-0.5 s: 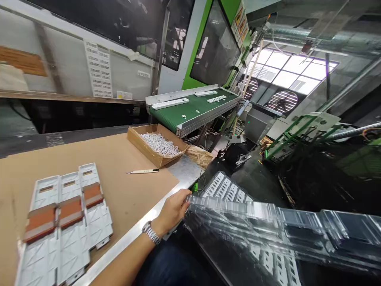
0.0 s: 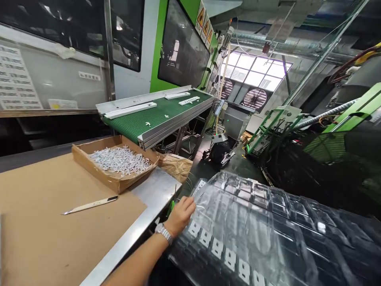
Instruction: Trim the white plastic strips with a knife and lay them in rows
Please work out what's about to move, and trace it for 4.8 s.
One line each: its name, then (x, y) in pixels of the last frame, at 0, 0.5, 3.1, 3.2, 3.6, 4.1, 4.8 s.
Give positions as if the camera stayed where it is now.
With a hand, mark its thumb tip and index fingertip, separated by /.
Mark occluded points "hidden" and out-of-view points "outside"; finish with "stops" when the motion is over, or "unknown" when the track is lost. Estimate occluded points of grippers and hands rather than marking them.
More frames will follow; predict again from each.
white plastic strip: (131, 110) (131, 110) outside outside hidden hidden hidden
craft knife with cream handle: (91, 205) (91, 205) hidden hidden (102, 201) outside outside
clear plastic tray: (274, 234) (236, 230) hidden hidden hidden hidden hidden
left hand: (195, 208)/(197, 204) (188, 227)/(190, 221) (2, 229)/outside unknown

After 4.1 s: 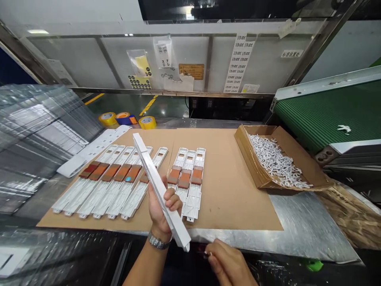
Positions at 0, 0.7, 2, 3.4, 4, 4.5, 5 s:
white plastic strip: (161, 191) (164, 196) (171, 197) (158, 188) (167, 190) (162, 230) (183, 185)
craft knife with cream handle: (208, 255) (197, 257) (201, 263) (220, 233) (236, 228) (257, 233) (234, 231)
left hand: (154, 184)/(164, 177) (156, 188)/(167, 183) (163, 188)/(176, 182) (184, 196)/(179, 192) (186, 198)/(181, 193) (163, 204)/(179, 220) (192, 192)/(188, 195)
right hand: (211, 258)/(206, 264) (200, 257)/(205, 275) (203, 262)/(208, 285) (225, 245)/(221, 226) (239, 235)/(235, 218) (247, 238)/(246, 235) (240, 233)/(223, 215)

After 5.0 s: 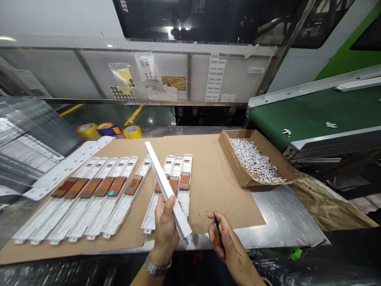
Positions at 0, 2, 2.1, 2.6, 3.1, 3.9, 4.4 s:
white plastic strip: (167, 191) hidden (169, 184) (168, 191) (146, 189) (146, 191) (157, 189)
craft knife with cream handle: (218, 228) (188, 257) (189, 263) (216, 237) (204, 229) (203, 230) (219, 222)
right hand: (221, 228)/(207, 215) (193, 254)/(198, 272) (193, 258)/(198, 277) (216, 240)/(207, 224) (208, 237)/(204, 225) (206, 237)/(202, 226) (222, 227)/(217, 220)

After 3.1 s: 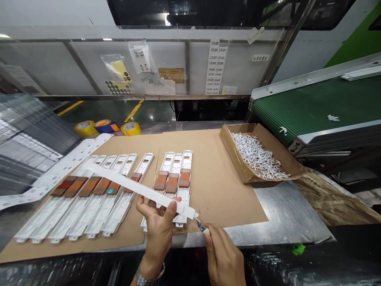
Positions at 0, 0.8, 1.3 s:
white plastic strip: (142, 189) (141, 191) (154, 189)
craft knife with cream handle: (204, 229) (202, 230) (220, 222)
left hand: (174, 199)/(148, 190) (174, 199)/(148, 192) (180, 202)/(158, 189)
right hand: (208, 238)/(204, 225) (206, 237)/(202, 225) (222, 227)/(217, 218)

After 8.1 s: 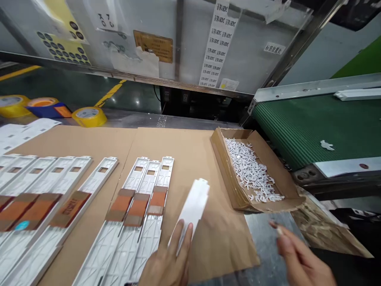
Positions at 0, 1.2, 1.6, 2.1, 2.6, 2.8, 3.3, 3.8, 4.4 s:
white plastic strip: (190, 214) (186, 234) (186, 235) (186, 235) (186, 235) (185, 234) (185, 234) stops
craft knife with cream handle: (280, 232) (191, 226) (191, 227) (192, 227) (190, 225) (190, 226) (193, 221) (197, 209) (201, 238)
left hand: (179, 253)/(191, 228) (185, 269)/(183, 245) (186, 272)/(183, 247) (185, 274)/(184, 247) (185, 272)/(185, 247) (185, 270)/(185, 247) (185, 270)/(185, 246) (183, 269)/(185, 245) (179, 268)/(185, 245)
right hand: (266, 237)/(261, 226) (192, 226)/(194, 223) (193, 227)/(194, 224) (194, 227)/(195, 225) (192, 224)/(194, 223) (193, 224)/(194, 224) (198, 219)/(197, 220) (197, 209)/(197, 207) (201, 238)/(191, 237)

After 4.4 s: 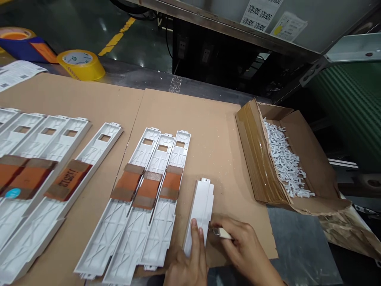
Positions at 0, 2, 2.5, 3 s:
white plastic strip: (199, 216) outside outside hidden
craft knife with cream handle: (224, 234) hidden hidden outside
left hand: (194, 252)/(200, 232) outside outside unknown

